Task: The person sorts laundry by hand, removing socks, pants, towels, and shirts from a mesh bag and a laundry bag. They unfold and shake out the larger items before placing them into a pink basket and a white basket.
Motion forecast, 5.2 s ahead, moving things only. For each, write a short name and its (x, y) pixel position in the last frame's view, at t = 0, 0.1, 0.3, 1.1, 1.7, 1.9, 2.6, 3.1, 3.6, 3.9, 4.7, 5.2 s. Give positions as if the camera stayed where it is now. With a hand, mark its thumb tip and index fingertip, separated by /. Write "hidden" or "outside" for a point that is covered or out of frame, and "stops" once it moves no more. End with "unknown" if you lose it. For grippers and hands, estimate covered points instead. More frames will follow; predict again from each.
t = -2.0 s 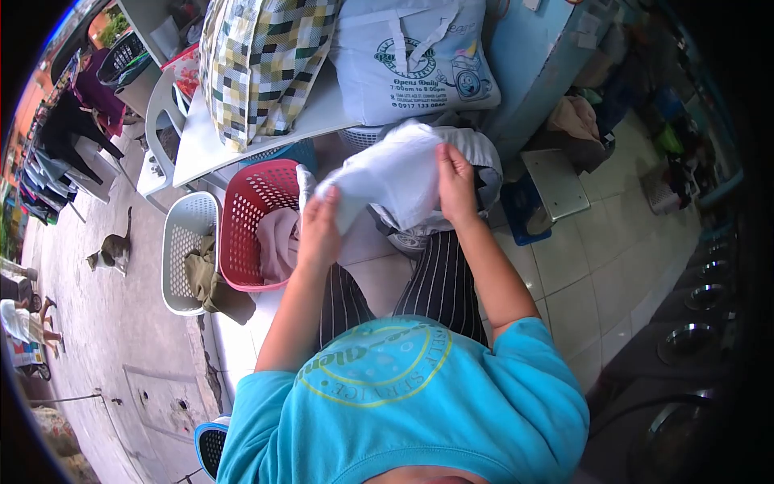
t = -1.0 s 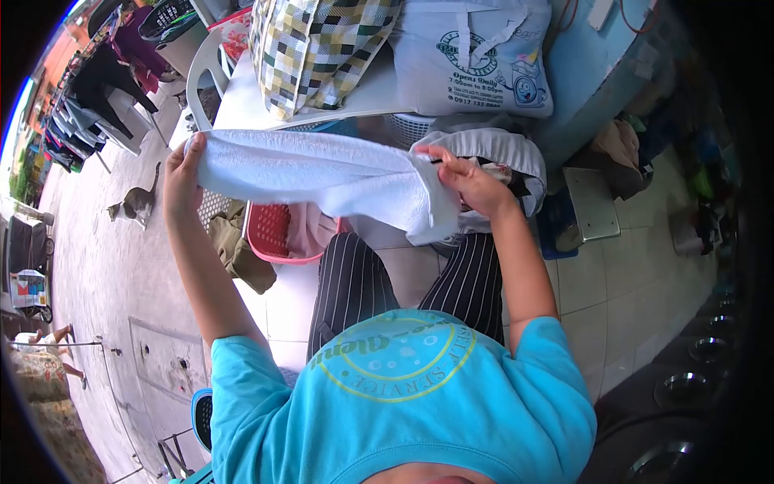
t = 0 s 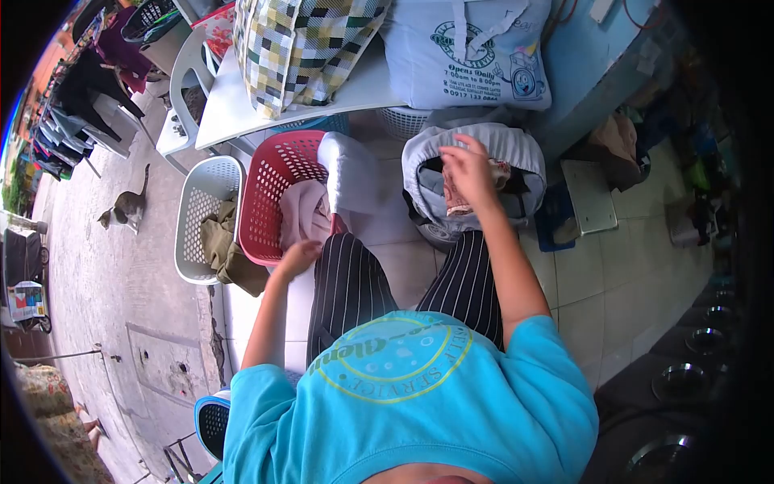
dusty pink cloth: (455, 191) (455, 191) (463, 194) (354, 248) (280, 202) (284, 195) (325, 227) (325, 227) (325, 227) hidden hidden hidden
cream patterned cloth: (498, 173) (498, 173) (490, 179) (367, 200) (302, 244) stops
gray patterned garment: hidden hidden hidden (514, 193) (480, 189) (479, 190) (413, 277) (231, 219) (208, 264) stops
light pink garment: hidden hidden hidden hidden hidden hidden (507, 197) (479, 189) (498, 174) (551, 113) (458, 126) (231, 124)
black garment: hidden hidden hidden hidden hidden hidden hidden hidden hidden (486, 175) (441, 200) (452, 186)
left hand: (315, 249)/(316, 243) (330, 254)/(323, 242) (349, 256)/(329, 237) (329, 209)/(315, 179) (249, 205)/(249, 194) (245, 206)/(246, 199) (407, 225)/(409, 196) (183, 213)/(176, 191) (286, 221)/(278, 197) (424, 225)/(419, 179) (426, 109)/(423, 110) (104, 131)/(130, 77)
right hand: (447, 158)/(445, 149) (476, 172)/(483, 166) (476, 195)/(485, 190) (408, 248)/(395, 228) (495, 189)/(494, 190) (490, 193)/(489, 191) (418, 332)/(405, 329) (479, 183)/(479, 187) (505, 169)/(498, 169) (579, 119)/(563, 93) (461, 214)/(462, 196) (476, 211)/(477, 196)

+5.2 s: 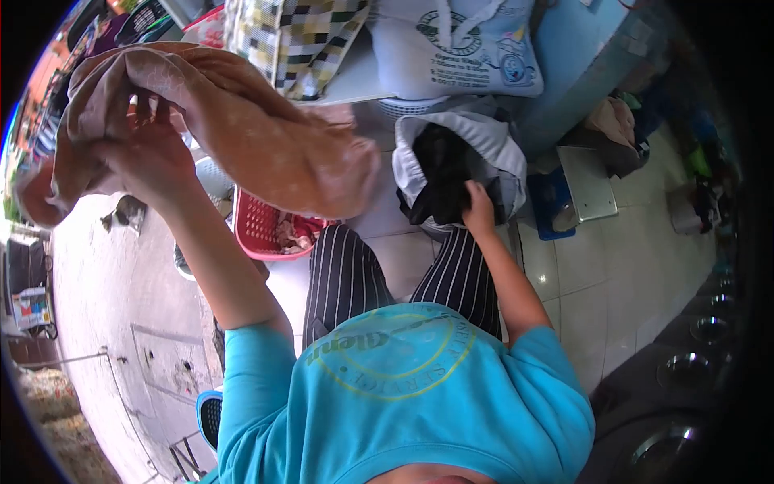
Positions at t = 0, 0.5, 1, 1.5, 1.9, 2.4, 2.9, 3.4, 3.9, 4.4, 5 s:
light pink garment: (212, 121) (229, 180) (299, 227) stops
black garment: (440, 173) (437, 178) (408, 162) (396, 190) (416, 188) (342, 199) (176, 209) (198, 223) stops
white towel: hidden hidden hidden hidden hidden hidden (462, 173) (459, 174) (462, 206) (452, 192) (384, 190)
left hand: (96, 135)/(119, 85) (232, 155)/(222, 142) (381, 233)/(382, 200) (346, 249)/(344, 217) (390, 253)/(379, 223) (290, 195)/(294, 167) (154, 205)/(137, 202) (352, 265)/(349, 248) (395, 219)/(381, 177) (417, 205)/(422, 198) (294, 144)/(324, 148)
right hand: (466, 198)/(466, 182) (460, 186)/(465, 176) (436, 173)/(426, 156) (453, 167)/(448, 155) (449, 179)/(429, 162) (461, 177)/(457, 169) (472, 175)/(488, 175) (472, 179)/(479, 178) (523, 182)/(488, 161) (493, 159)/(468, 156) (484, 160)/(472, 156)

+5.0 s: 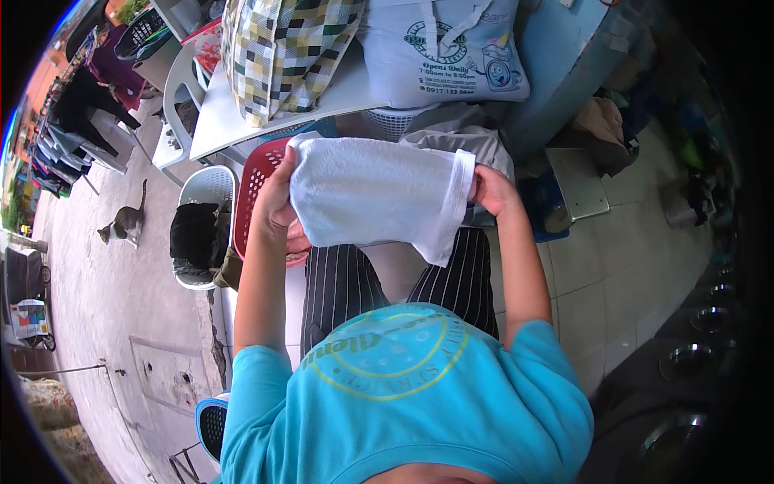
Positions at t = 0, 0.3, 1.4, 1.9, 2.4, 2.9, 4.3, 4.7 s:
white towel: (377, 194) (336, 187) (328, 183) stops
light blue denim shorts: hidden hidden (448, 183) (467, 193) (484, 162) (426, 176) (386, 186) (388, 210)
left hand: (291, 149)/(320, 153) (250, 141)/(282, 139) (362, 257)/(359, 242) (359, 258)/(355, 248) (359, 256)/(354, 248) (425, 230)/(417, 187) (310, 158)/(325, 160) (344, 183)/(369, 183)
right hand: (472, 161)/(460, 158) (444, 181)/(437, 172) (457, 190)/(461, 180) (461, 194)/(465, 191) (520, 163)/(516, 162) (495, 162)/(474, 153) (473, 152)/(462, 147) (425, 183)/(417, 177)

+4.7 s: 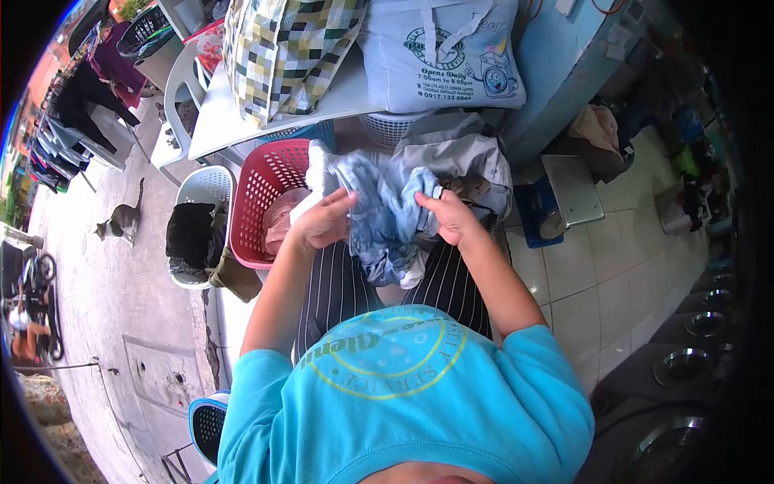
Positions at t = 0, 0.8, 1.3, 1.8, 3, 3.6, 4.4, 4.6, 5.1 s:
light blue denim shorts: (385, 212) (389, 182) (408, 163) (373, 219) (327, 197) (252, 196) (299, 211) stops
beige pants: hidden hidden hidden (473, 189) (473, 189) (471, 187) (472, 187) (468, 167) (420, 184)
left hand: (342, 184)/(366, 185) (396, 239)/(353, 205) (353, 207)/(348, 188) (307, 213)/(338, 195) (230, 195)/(247, 174) (208, 185)/(224, 169) (376, 198)/(380, 193) (291, 223)/(311, 204) (351, 241)/(338, 206)
right hand: (421, 187)/(413, 181) (433, 148)/(388, 149) (494, 127)/(459, 112) (439, 172)/(411, 174) (423, 219)/(420, 221) (459, 196)/(464, 195) (396, 262)/(388, 239) (434, 207)/(447, 181) (365, 251)/(363, 219)

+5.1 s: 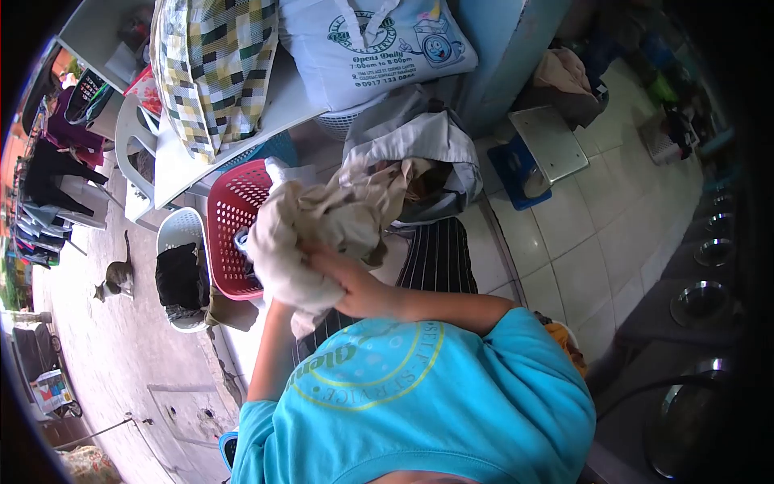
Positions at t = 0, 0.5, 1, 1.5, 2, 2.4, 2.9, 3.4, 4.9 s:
beige pants: (321, 230) (209, 262) (126, 262) (178, 248) (205, 259) (204, 250) (237, 265) (212, 276) (234, 248)
salmon pink shirt: hidden hidden hidden (408, 188) (408, 188) (408, 188) (408, 188) (408, 188) (347, 201)
left hand: (315, 263)/(293, 230) (194, 262)/(173, 239) (113, 270)/(111, 250) (185, 251)/(179, 241) (194, 266)/(205, 265) (177, 283)/(179, 277) (258, 244)/(256, 224) (258, 292)/(246, 252) (334, 256)/(312, 221)
right hand: (315, 284)/(303, 255) (318, 303)/(299, 286) (408, 185)/(415, 175) (352, 203)/(356, 195) (269, 216)/(266, 216) (269, 205)/(261, 196) (272, 250)/(257, 237) (214, 337)/(191, 326) (405, 173)/(385, 159)

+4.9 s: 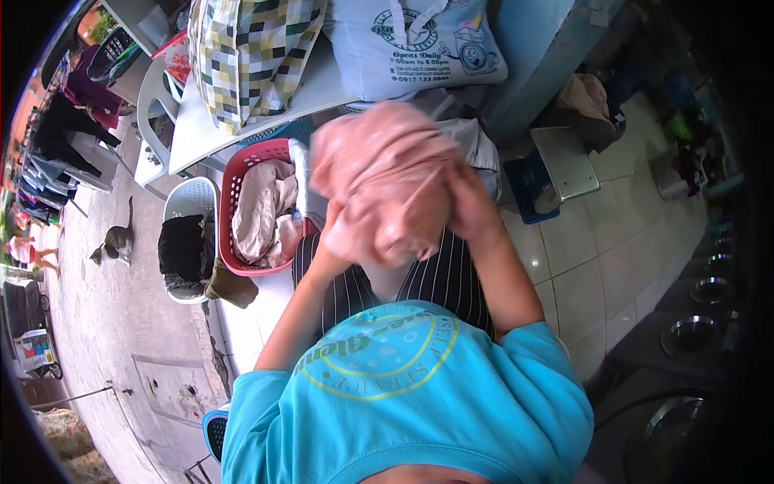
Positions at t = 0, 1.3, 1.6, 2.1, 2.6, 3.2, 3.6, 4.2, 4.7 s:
salmon pink shirt: (385, 181) (207, 192) (193, 186) (202, 242) stops
green shirt: hidden hidden (445, 175) (332, 236) (269, 222) (274, 170) (264, 165) (241, 180) (155, 189)
gray laundry bag: (472, 155) (472, 155) (472, 155) (372, 211) (394, 190) stops
left hand: (360, 236)/(342, 199) (129, 171)/(142, 155) (126, 195)/(141, 174) (363, 252)/(340, 197) (315, 188)/(321, 172) (236, 197)/(231, 182) (202, 203)/(211, 187) (278, 209)/(263, 192) (123, 202)/(112, 188)
right hand: (448, 160)/(429, 146) (443, 173)/(446, 171) (464, 177)/(462, 171) (449, 174)/(425, 150) (354, 217)/(362, 142) (396, 80)/(385, 56) (328, 53)/(310, 31) (245, 131)/(230, 113) (405, 177)/(403, 193)

